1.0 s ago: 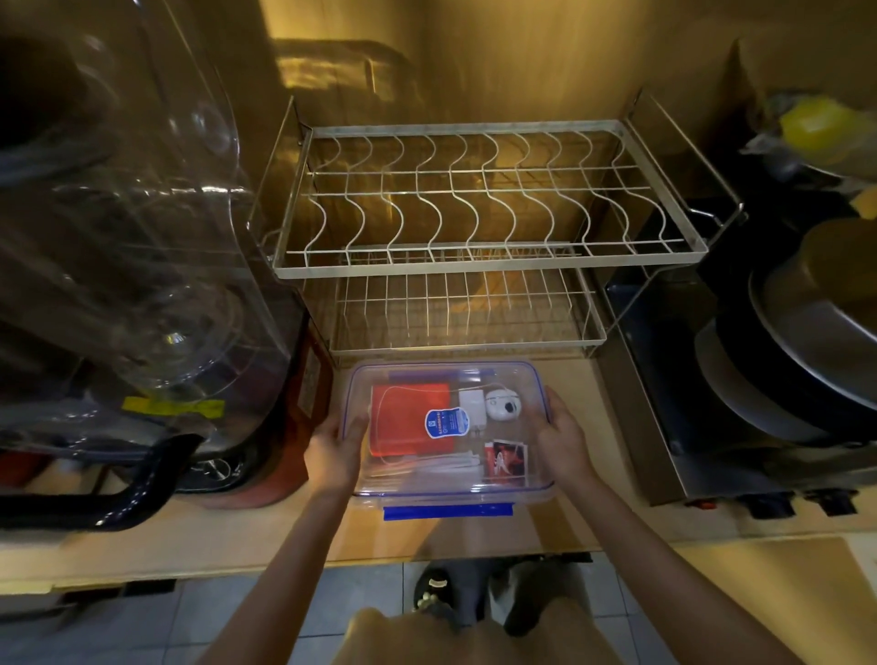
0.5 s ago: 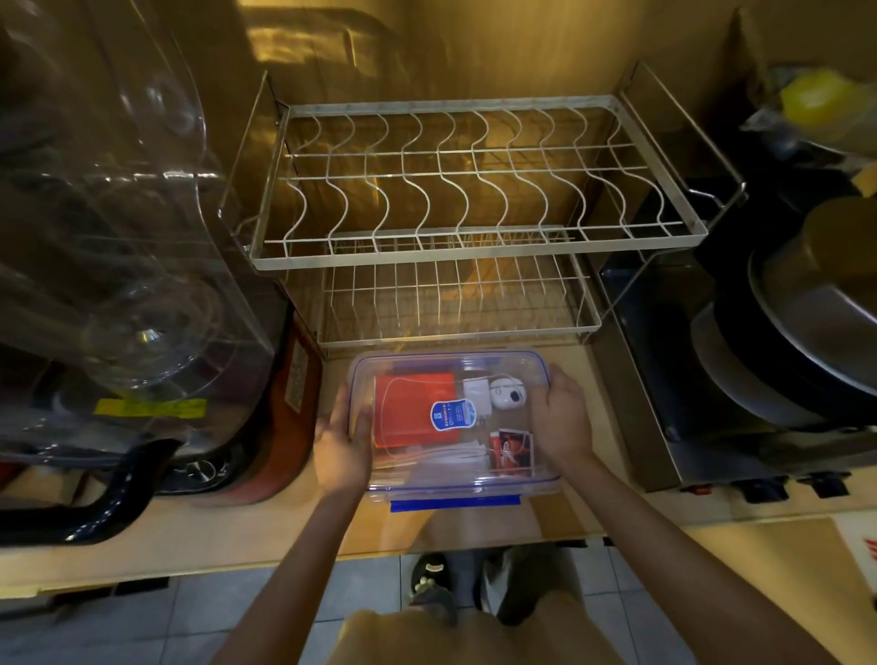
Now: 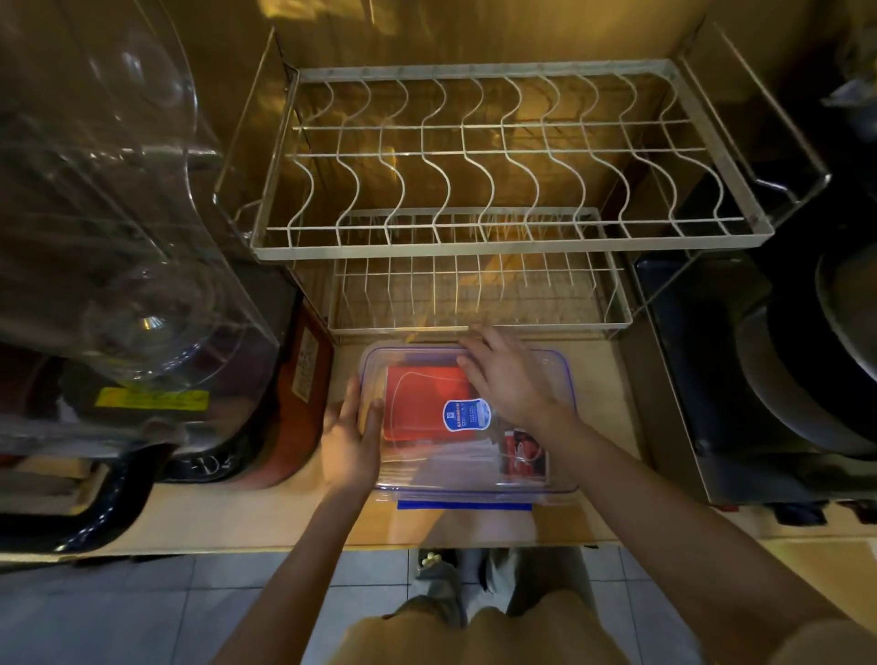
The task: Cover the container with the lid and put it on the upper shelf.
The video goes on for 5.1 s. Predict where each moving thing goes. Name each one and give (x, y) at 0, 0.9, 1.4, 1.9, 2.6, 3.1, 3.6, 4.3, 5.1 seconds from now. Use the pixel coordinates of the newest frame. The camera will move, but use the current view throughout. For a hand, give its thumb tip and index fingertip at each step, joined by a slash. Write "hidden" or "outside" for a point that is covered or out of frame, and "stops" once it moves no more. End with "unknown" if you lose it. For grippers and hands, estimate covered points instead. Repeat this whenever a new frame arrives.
clear plastic container with small items inside: (467, 425) (471, 442) (472, 442) (476, 426) (475, 426) (476, 426) (471, 428) (484, 437) (568, 201)
clear lid with blue clips: (466, 417) (471, 435) (471, 436) (476, 422) (475, 421) (475, 422) (472, 421) (486, 426) (588, 76)
left hand: (377, 399)/(351, 369) (374, 418)/(352, 389) (374, 416)/(352, 390) (378, 400)/(358, 376) (379, 400)/(357, 375) (378, 399)/(356, 374) (380, 399)/(356, 373) (379, 396)/(349, 359) outside
right hand: (461, 356)/(462, 337) (438, 371)/(469, 341) (446, 369)/(468, 354) (473, 425)/(472, 406) (472, 526)/(471, 447) (477, 498)/(482, 477) (555, 427)/(587, 392) (601, 406)/(581, 406) outside

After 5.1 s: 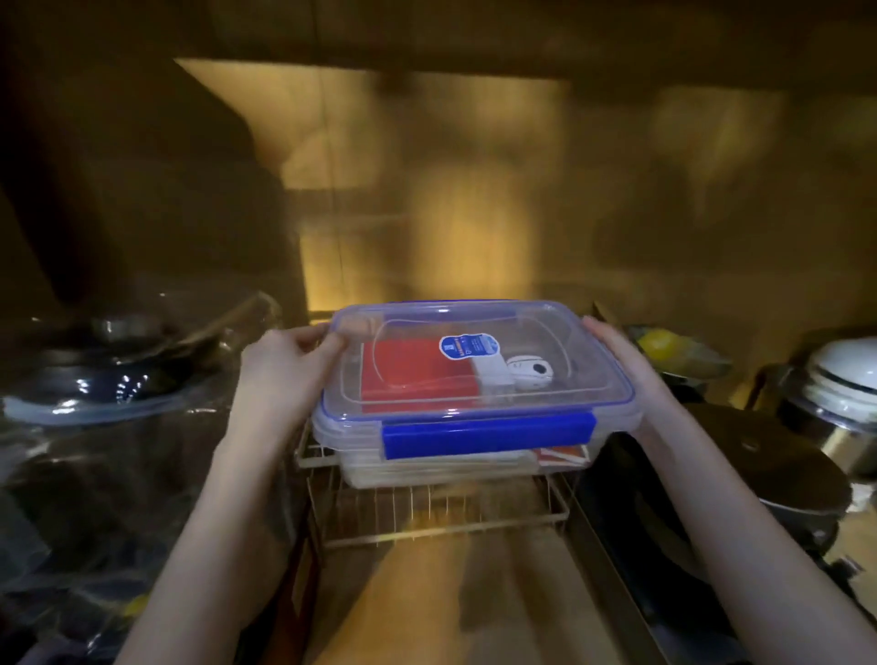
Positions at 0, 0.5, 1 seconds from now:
clear plastic container with small items inside: (473, 409) (448, 403) (436, 389)
clear lid with blue clips: (473, 366) (448, 368) (433, 359)
left hand: (346, 327)/(334, 325) (373, 346)/(351, 363) (393, 337)/(362, 314)
right hand: (578, 321)/(558, 333) (523, 333)/(513, 353) (504, 330)/(497, 353)

